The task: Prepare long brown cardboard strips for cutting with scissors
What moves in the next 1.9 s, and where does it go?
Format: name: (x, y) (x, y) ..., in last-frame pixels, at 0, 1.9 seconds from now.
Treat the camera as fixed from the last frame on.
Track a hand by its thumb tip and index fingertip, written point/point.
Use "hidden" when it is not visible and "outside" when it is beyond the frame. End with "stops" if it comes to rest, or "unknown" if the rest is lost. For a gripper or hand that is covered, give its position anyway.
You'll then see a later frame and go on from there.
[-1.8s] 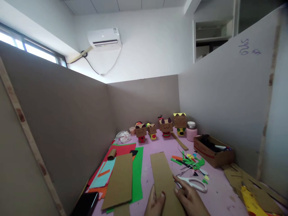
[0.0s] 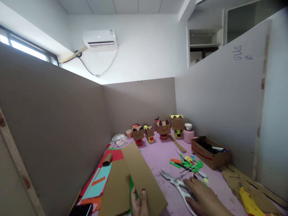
long brown cardboard strip: (141, 175) (152, 177)
left hand: (142, 189)/(134, 182) (153, 192)/(144, 185)
right hand: (191, 197)/(183, 186) (174, 198)/(177, 183)

